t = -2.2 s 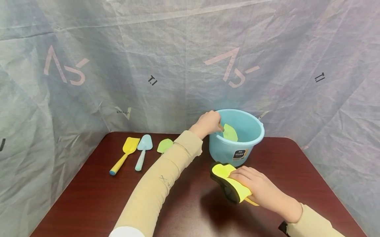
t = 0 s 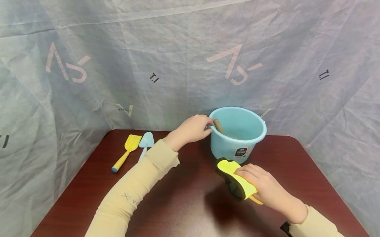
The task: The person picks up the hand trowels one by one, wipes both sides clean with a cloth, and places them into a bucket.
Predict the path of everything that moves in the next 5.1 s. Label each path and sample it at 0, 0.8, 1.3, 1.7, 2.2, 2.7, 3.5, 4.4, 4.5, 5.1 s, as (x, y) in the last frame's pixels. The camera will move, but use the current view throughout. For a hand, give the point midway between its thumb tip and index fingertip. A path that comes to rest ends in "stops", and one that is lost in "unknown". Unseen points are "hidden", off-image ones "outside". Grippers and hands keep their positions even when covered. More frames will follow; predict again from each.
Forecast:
green trowel with wooden handle: (166, 148) (166, 148) (166, 148) (165, 149) (165, 149) (162, 149) (163, 148) (169, 146) (171, 148) (188, 162)
yellow cloth with black trim: (237, 179) (237, 183) (235, 186) (234, 186) (233, 186) (235, 186) (239, 183) (244, 171) (244, 171) (245, 168)
left hand: (213, 129) (172, 147) (166, 160) (166, 160) (167, 158) (164, 160) (161, 156) (163, 155) (165, 157) (177, 168)
right hand: (237, 180) (237, 183) (237, 186) (235, 186) (234, 186) (236, 186) (240, 183) (247, 172) (247, 170) (247, 168)

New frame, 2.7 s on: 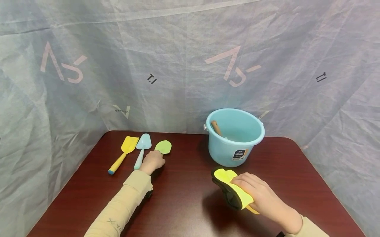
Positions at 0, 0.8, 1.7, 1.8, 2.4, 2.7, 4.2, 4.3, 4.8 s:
green trowel with wooden handle: (160, 151) (161, 150) (168, 149) (170, 151) (187, 165) (195, 173) (205, 182) (205, 181) (209, 182)
yellow cloth with black trim: (234, 189) (238, 185) (243, 174) (244, 174) (245, 170) (241, 172) (230, 181) (230, 181) (233, 180)
left hand: (162, 162) (159, 158) (161, 157) (162, 159) (175, 171) (180, 177) (197, 185) stops
right hand: (235, 189) (239, 186) (246, 174) (247, 173) (246, 171) (242, 173) (227, 188) stops

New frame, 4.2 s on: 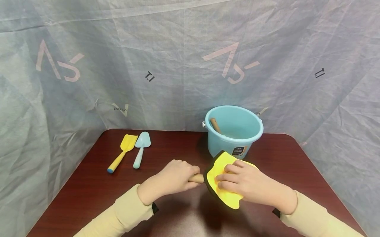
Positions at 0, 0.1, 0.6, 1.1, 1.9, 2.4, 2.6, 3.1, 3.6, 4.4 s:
green trowel with wooden handle: (203, 179) (203, 179) (207, 180) (202, 178) (189, 173) (185, 172) (183, 171) (181, 174) (187, 172) (197, 173)
yellow cloth with black trim: (229, 178) (229, 178) (232, 177) (236, 177) (241, 176) (243, 177) (244, 177) (248, 166) (239, 161) (221, 165)
left hand: (196, 182) (196, 183) (194, 183) (189, 181) (177, 177) (173, 177) (171, 177) (169, 179) (175, 177) (183, 177)
right hand: (226, 185) (225, 186) (227, 186) (230, 185) (237, 181) (240, 181) (243, 181) (249, 169) (241, 163) (220, 168)

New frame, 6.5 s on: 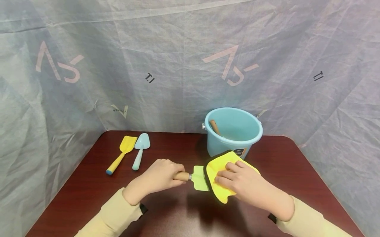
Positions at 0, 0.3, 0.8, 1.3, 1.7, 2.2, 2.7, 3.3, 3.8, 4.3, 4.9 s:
green trowel with wooden handle: (195, 178) (191, 177) (187, 176) (184, 172) (180, 172) (180, 171) (183, 174) (193, 176) (200, 175) (197, 174) (197, 176)
yellow cloth with black trim: (229, 175) (233, 175) (237, 177) (241, 177) (246, 176) (245, 170) (241, 161) (233, 158) (225, 164) (223, 169) (223, 174)
left hand: (183, 181) (180, 180) (177, 179) (173, 177) (168, 177) (166, 175) (168, 178) (177, 179) (185, 178) (187, 178) (189, 179)
right hand: (224, 182) (228, 182) (232, 182) (237, 181) (241, 179) (244, 176) (239, 166) (229, 162) (221, 168) (218, 173) (218, 180)

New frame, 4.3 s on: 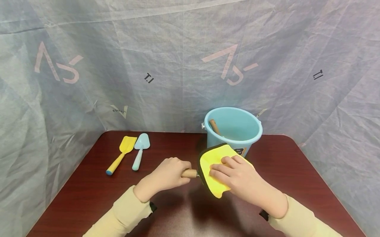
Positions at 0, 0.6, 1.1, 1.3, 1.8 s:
yellow cloth with black trim: (223, 169) (223, 174) (227, 174) (229, 174) (234, 173)
right hand: (218, 173) (218, 180) (221, 180) (222, 179) (227, 178)

